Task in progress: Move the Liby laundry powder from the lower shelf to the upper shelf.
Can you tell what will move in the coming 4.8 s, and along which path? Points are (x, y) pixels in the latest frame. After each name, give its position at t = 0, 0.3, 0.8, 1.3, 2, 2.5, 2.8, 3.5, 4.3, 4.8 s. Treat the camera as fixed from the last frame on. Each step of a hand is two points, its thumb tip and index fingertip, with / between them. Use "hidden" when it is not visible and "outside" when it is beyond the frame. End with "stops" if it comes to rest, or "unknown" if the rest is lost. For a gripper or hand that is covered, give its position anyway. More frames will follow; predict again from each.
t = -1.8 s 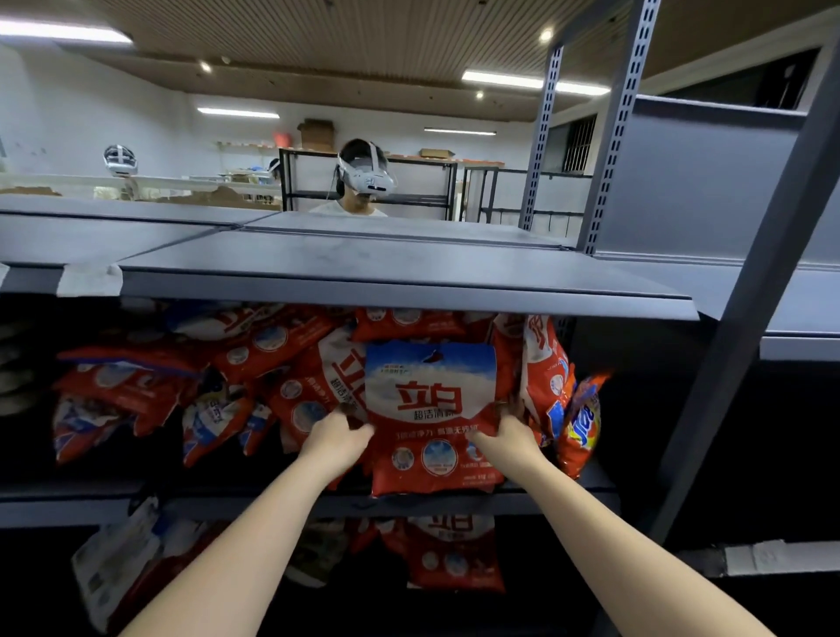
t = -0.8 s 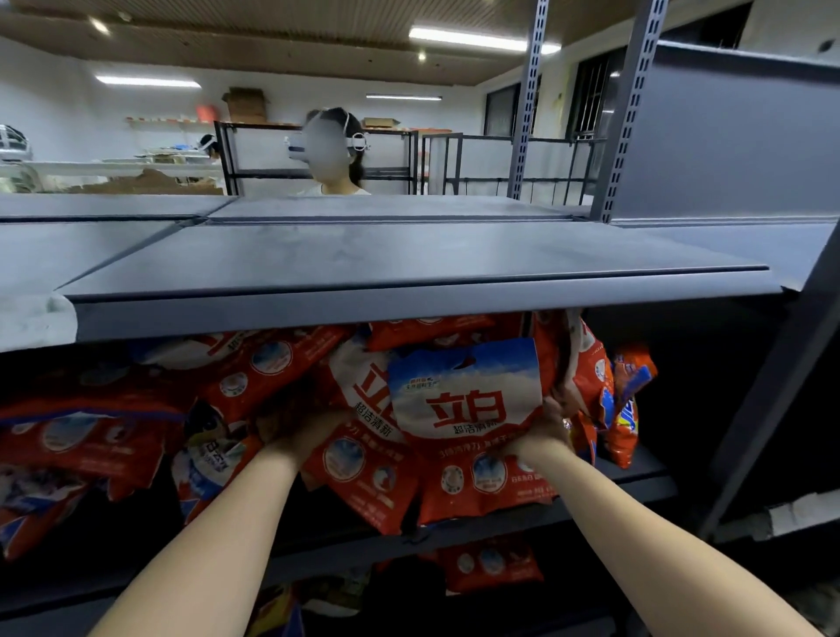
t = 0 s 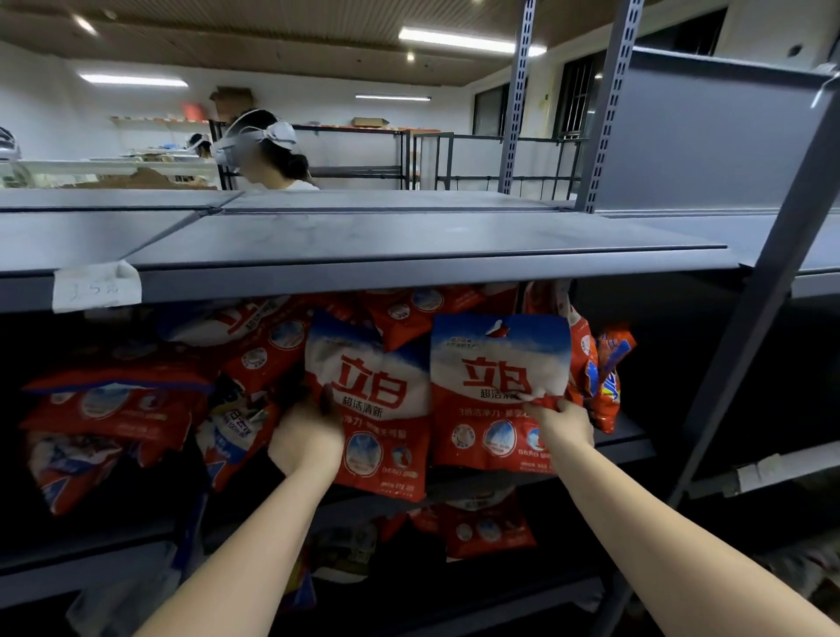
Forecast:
red, white and blue Liby laundry powder bag: (499, 391) (514, 386) (626, 414) outside outside outside outside outside outside outside
red, white and blue Liby laundry powder bag: (369, 407) (360, 416) (445, 453) (704, 452) outside outside outside outside outside outside
left hand: (323, 385)/(304, 406) (308, 418)/(304, 434) (379, 447)/(375, 480) (600, 427)/(594, 469) outside/(828, 330) outside outside outside outside outside
right hand: (523, 399)/(538, 402) (539, 390)/(543, 400) (648, 414)/(657, 429) outside outside outside outside outside outside outside

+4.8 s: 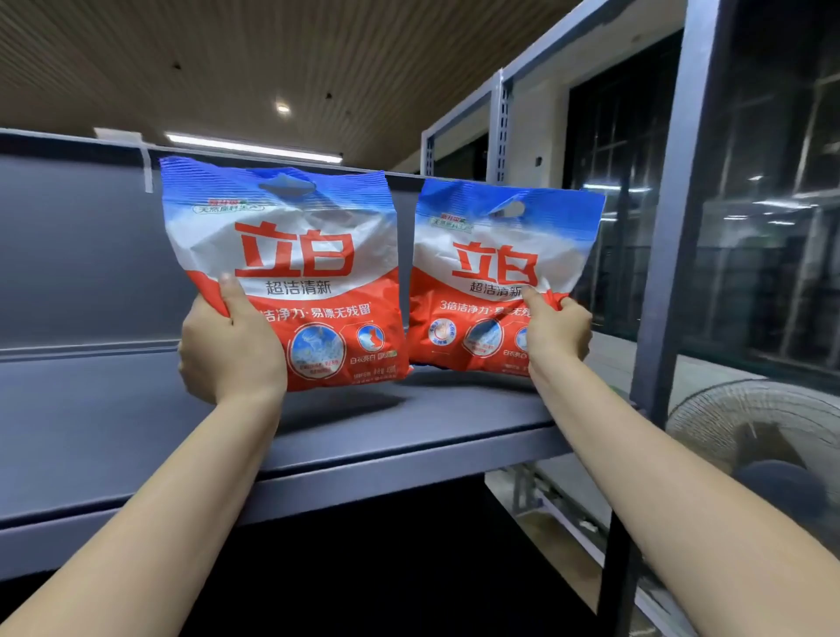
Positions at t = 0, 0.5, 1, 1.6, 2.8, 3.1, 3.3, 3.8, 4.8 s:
red, white and blue Liby laundry powder bag: (499, 278) (454, 323) (449, 340) (444, 339) (392, 353) stops
red, white and blue Liby laundry powder bag: (293, 273) (330, 258) (387, 303) (386, 305) (363, 312) stops
left hand: (210, 272)/(236, 298) (296, 246)/(299, 270) (403, 301)/(361, 291) (375, 328)/(363, 322) outside unknown
right hand: (530, 281)/(532, 302) (476, 320)/(501, 315) (486, 331)/(487, 327) (475, 337)/(467, 319) outside outside unknown

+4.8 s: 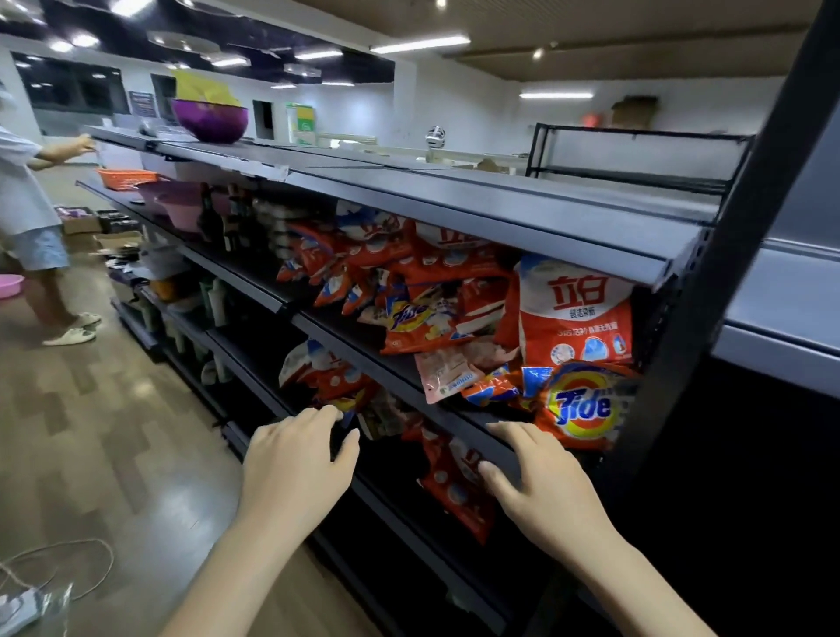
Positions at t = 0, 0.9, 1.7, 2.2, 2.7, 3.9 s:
red, white and blue Liby laundry powder bag: (374, 236) (374, 236) (374, 236) (371, 237) (367, 238) (313, 262)
red, white and blue Liby laundry powder bag: (453, 250) (453, 250) (453, 250) (446, 259) (438, 269) (347, 313)
left hand: (357, 421)/(344, 406) (303, 277)/(301, 272) (356, 248)/(356, 257) unknown
right hand: (476, 455)/(481, 411) (399, 306)/(422, 289) (453, 248)/(479, 251) unknown

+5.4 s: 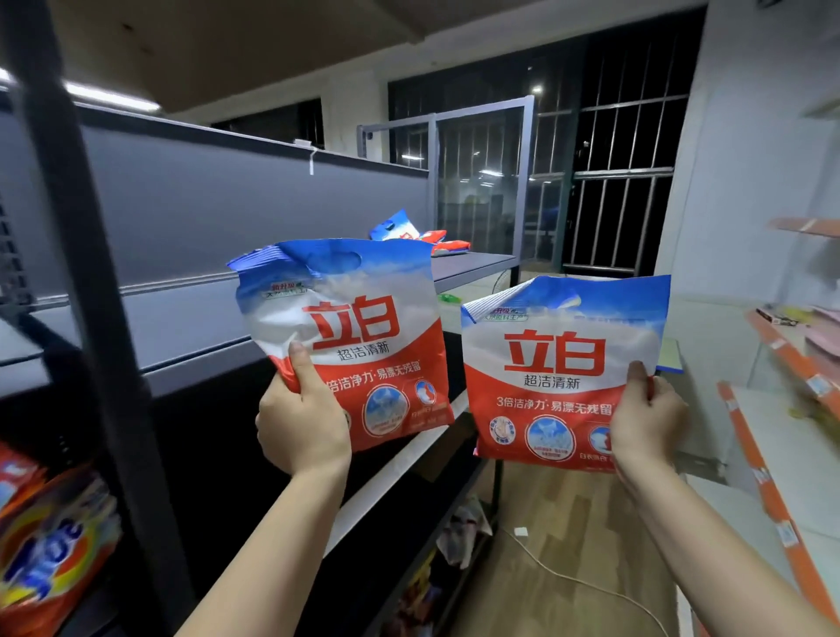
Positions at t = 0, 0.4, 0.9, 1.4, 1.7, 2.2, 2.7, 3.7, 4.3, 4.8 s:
red, white and blue Liby laundry powder bag: (357, 341) (412, 288) (423, 260) (426, 227) (420, 229) (396, 253) (381, 257) (368, 247) stops
red, white and blue Liby laundry powder bag: (558, 372) (561, 318) (564, 276) (565, 249) (552, 239) (505, 218) (481, 235) (515, 233) (515, 233) hidden
left hand: (288, 342)/(318, 375) (374, 274)/(390, 300) (430, 247)/(436, 266) (458, 219)/(453, 235) (446, 220)/(440, 232) (433, 240)/(411, 235) (441, 246)/(421, 243) (491, 258)/(476, 257) (490, 316)/(471, 315) (463, 383)/(437, 387)
right hand: (643, 361)/(623, 387) (628, 309)/(615, 334) (607, 267)/(597, 284) (599, 244)/(593, 258) (582, 235)/(577, 249) (531, 216)/(524, 225) (471, 240)/(470, 244) (502, 265)/(492, 256) (498, 311)/(482, 300) (475, 363)/(451, 351)

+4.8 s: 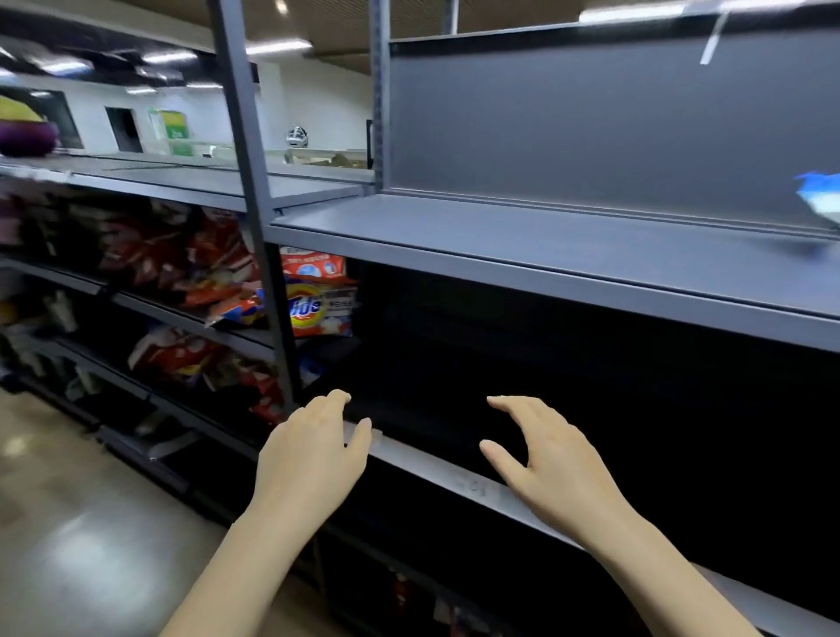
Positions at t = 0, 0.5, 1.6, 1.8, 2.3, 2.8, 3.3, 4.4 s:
red, white and blue Liby laundry powder bag: hidden hidden (156, 221) (156, 221) (156, 221) (156, 221) (156, 221) (133, 228)
red, white and blue Liby laundry powder bag: hidden (221, 231) (221, 231) (221, 231) (221, 231) (221, 231) (221, 231) (187, 231)
left hand: (368, 403)/(351, 375) (184, 383)/(177, 363) (73, 294)/(73, 289) (45, 280)/(49, 275) (51, 258)/(55, 255) (100, 235)/(101, 239) (134, 226)/(139, 224) (108, 225)/(109, 223)
right hand: (483, 434)/(484, 387) (289, 391)/(299, 358) (145, 304)/(161, 288) (117, 291)/(136, 276) (118, 271)/(140, 262) (171, 258)/(190, 251) (192, 230)/(222, 228) (177, 218)/(188, 221)

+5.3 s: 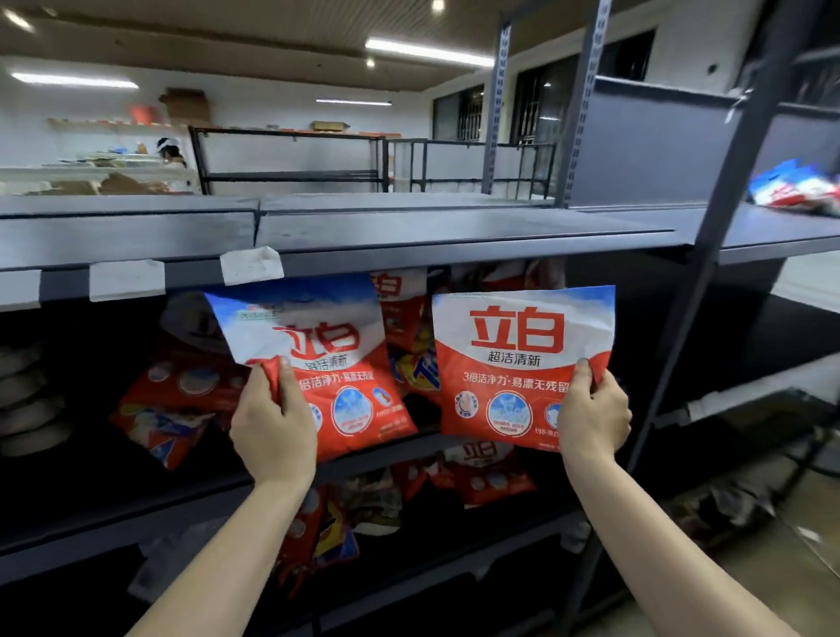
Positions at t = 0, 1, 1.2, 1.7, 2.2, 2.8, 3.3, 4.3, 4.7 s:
red, white and blue Liby laundry powder bag: (322, 365) (735, 327) (810, 318) outside outside outside outside (839, 184) (834, 188)
red, white and blue Liby laundry powder bag: (520, 365) outside outside outside outside outside outside outside outside
left hand: (279, 359)/(287, 386) (723, 318)/(710, 323) (801, 308)/(782, 314) outside outside outside outside outside/(829, 185) outside/(827, 189)
right hand: (589, 357)/(571, 370) outside outside outside outside outside outside outside outside

